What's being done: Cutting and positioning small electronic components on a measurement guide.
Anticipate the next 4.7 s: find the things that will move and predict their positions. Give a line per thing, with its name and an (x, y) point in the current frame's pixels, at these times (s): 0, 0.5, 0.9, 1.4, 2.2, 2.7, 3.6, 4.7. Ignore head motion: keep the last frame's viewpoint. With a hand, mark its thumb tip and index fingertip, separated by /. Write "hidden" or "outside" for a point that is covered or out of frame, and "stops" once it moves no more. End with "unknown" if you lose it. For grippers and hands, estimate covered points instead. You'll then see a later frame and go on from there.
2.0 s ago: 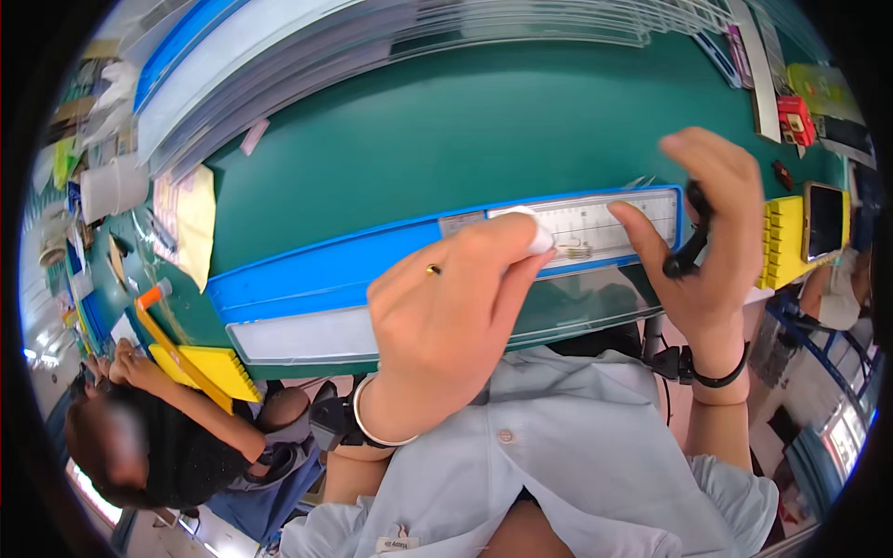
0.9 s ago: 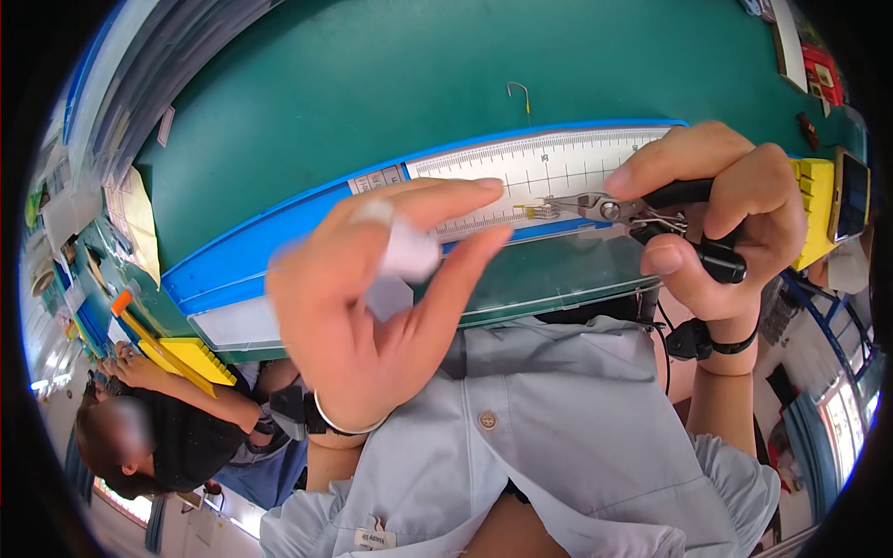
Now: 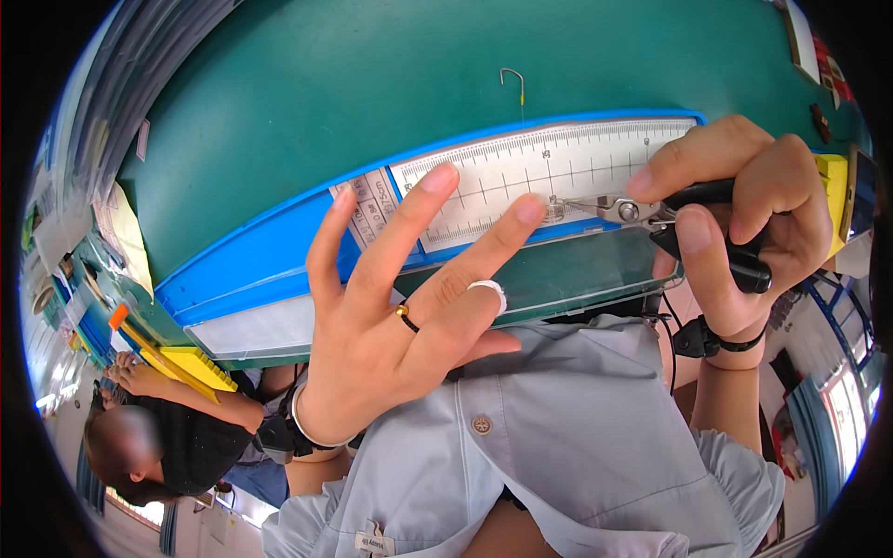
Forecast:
black-handled pliers: (661, 218) (655, 215) (649, 211) (685, 188) (709, 184) (751, 217) (737, 219) (732, 203)
fishing hook with yellow binding and line: (519, 82) (519, 82) (519, 82) hidden hidden (660, 204) (640, 198) (628, 192)
left hand: (505, 344)/(449, 312) (511, 336)/(439, 310) (499, 340)/(440, 309) (506, 299)/(485, 299) (453, 188)/(381, 188) (615, 226)/(591, 245) (584, 224)/(582, 238) (539, 312)/(532, 276)
right hand: (681, 200)/(739, 212) (677, 195)/(738, 209) (669, 201)/(734, 218) (707, 172)/(750, 191) (723, 164)/(754, 140) (764, 207)/(789, 178) (777, 216)/(782, 189) (750, 187)/(791, 198)

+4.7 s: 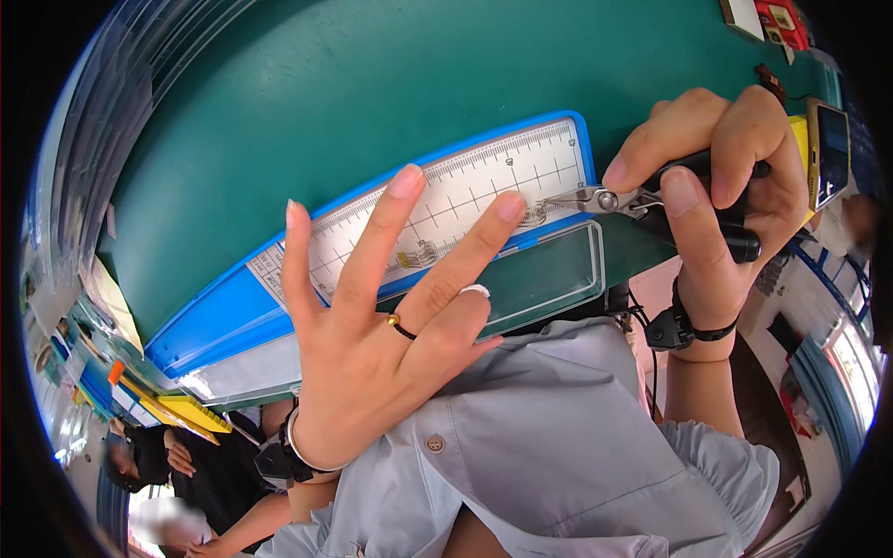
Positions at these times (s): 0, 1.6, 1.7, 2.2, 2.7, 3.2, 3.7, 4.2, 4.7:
black-handled pliers: (646, 204) (643, 212) (644, 209) (632, 209) (683, 211) hidden hidden hidden hidden
fishing hook with yellow binding and line: (537, 209) (530, 211) (531, 209) (518, 214) hidden hidden hidden hidden hidden
left hand: (482, 333)/(448, 309) (486, 324)/(456, 300) (484, 324)/(457, 300) (481, 339)/(394, 355) (389, 333)/(328, 355) (624, 439)/(679, 396) (648, 466)/(704, 420) (620, 464)/(686, 426) (592, 492)/(678, 377)
right hand: (666, 181)/(724, 182) (664, 188)/(726, 190) (667, 183)/(729, 189) (649, 190)/(714, 187) (657, 212)/(732, 185) unknown

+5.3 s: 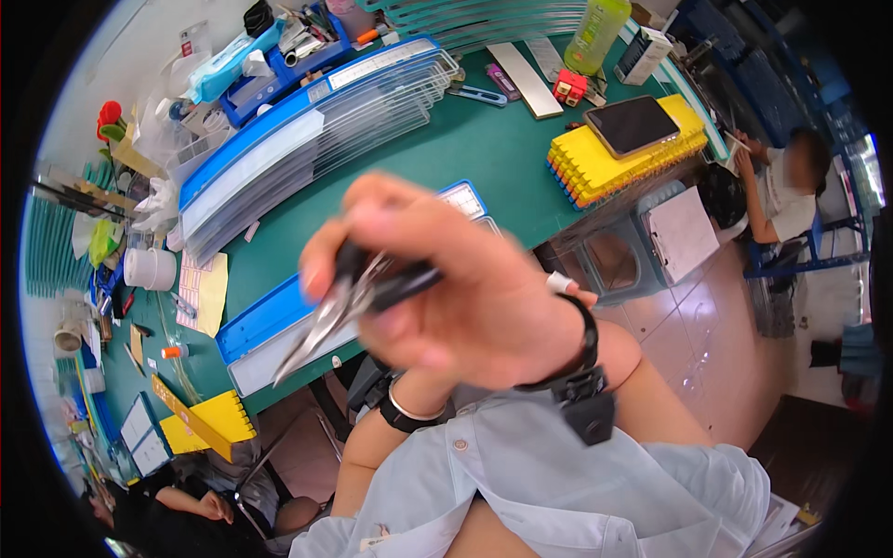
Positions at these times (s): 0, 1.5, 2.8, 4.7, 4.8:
black-handled pliers: (356, 290) (319, 374) (333, 455) (720, 117) (719, 115)
left hand: (524, 291)/(554, 285) (427, 333)/(432, 363) (509, 266)/(535, 307) (560, 292)/(577, 272) (560, 293)/(576, 271)
right hand: (387, 179)/(381, 224) (293, 327)/(297, 367) (310, 415)/(318, 403) (683, 67)/(657, 68) (684, 68)/(655, 68)

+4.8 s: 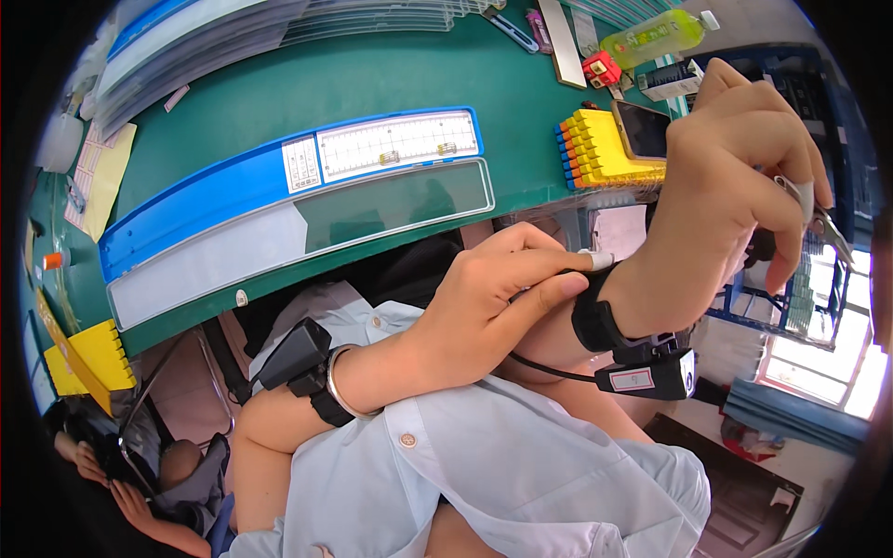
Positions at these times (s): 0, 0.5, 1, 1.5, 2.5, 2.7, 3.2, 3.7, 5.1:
black-handled pliers: (809, 209) (537, 86) (477, 128) (472, 125) (659, 188) (654, 182) (664, 182) (840, 372) (414, 136)
left hand: (569, 284)/(585, 263) (426, 279)/(440, 252) (297, 195)/(277, 229) unknown
right hand: (802, 156)/(782, 137) (577, 59)/(590, 65) (489, 99)/(497, 99) (482, 99)/(495, 99) (651, 177)/(662, 172) (651, 176)/(659, 174) (660, 174)/(665, 170) (865, 375)/(853, 352) (381, 120)/(382, 126)

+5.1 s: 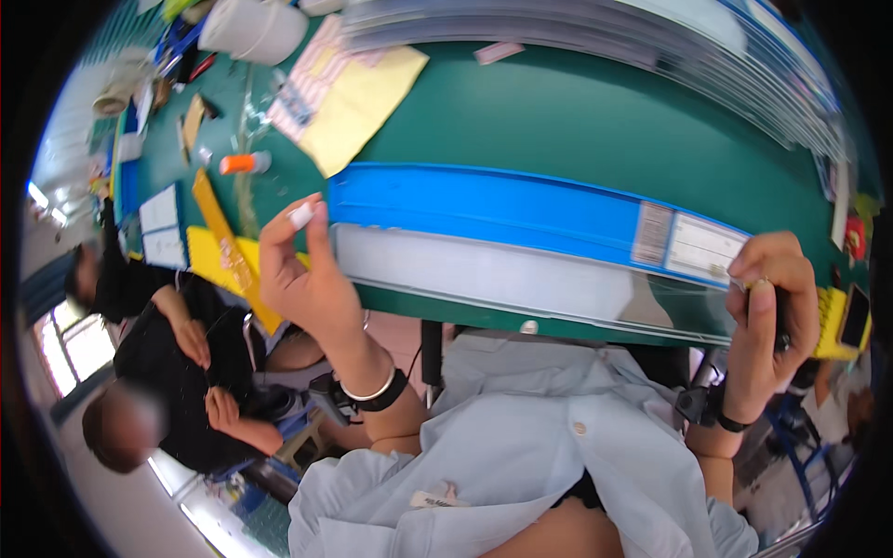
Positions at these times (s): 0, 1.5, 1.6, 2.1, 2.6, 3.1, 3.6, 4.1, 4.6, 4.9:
black-handled pliers: (772, 324) (727, 302) (728, 302) (729, 305) (726, 301) (730, 303) (738, 305) (758, 304) (763, 291) (796, 256)
fishing hook with yellow binding and line: hidden (691, 280) (692, 280) (691, 282) (689, 279) (693, 280) (700, 280) (724, 276) (751, 233) (761, 215)
left hand: (316, 210)/(305, 213) (322, 204)/(298, 213) (321, 206)/(296, 214) (322, 207)/(301, 214) (318, 205)/(278, 224) (320, 203)/(278, 221) (327, 202)/(283, 222) (345, 212)/(314, 212) (547, 222)/(522, 170) (671, 241)/(689, 205)
right hand: (756, 281)/(752, 282) (685, 282)/(683, 278) (685, 282)/(683, 278) (687, 284)/(684, 280) (685, 280)/(682, 276) (690, 283)/(685, 279) (697, 283)/(694, 280) (721, 277)/(716, 276) (741, 255)/(752, 250) (781, 236)/(793, 224)

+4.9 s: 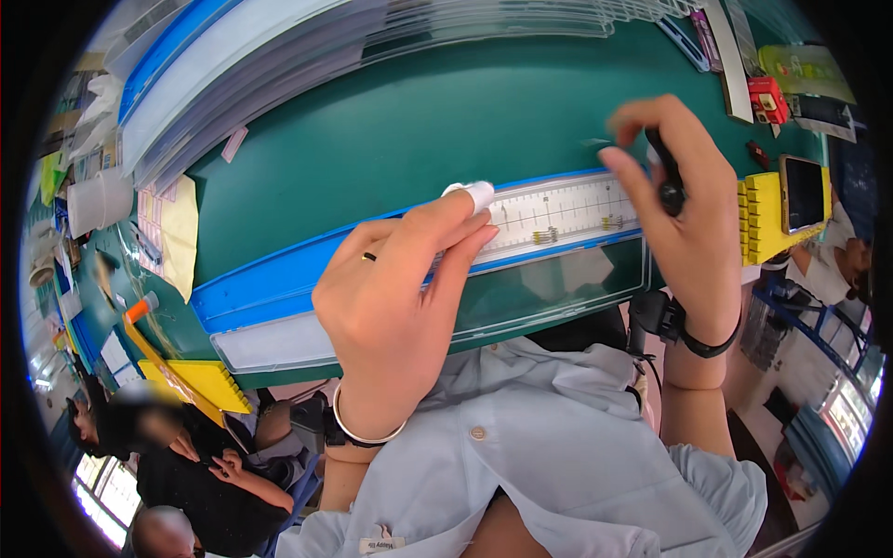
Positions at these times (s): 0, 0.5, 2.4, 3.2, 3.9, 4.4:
black-handled pliers: (667, 174) (647, 221) (619, 226) stops
fishing hook with yellow binding and line: (597, 142) (537, 148) stops
left hand: (467, 233)/(452, 193) (500, 245)/(476, 199) (523, 345)/(487, 298) (523, 339)/(484, 302) (520, 340)/(477, 309) (521, 342)/(491, 298)
right hand: (635, 157)/(644, 135) (645, 246)/(691, 167) (629, 223)/(669, 214) (624, 227)/(670, 207) (622, 233)/(667, 208) (627, 227)/(673, 212)

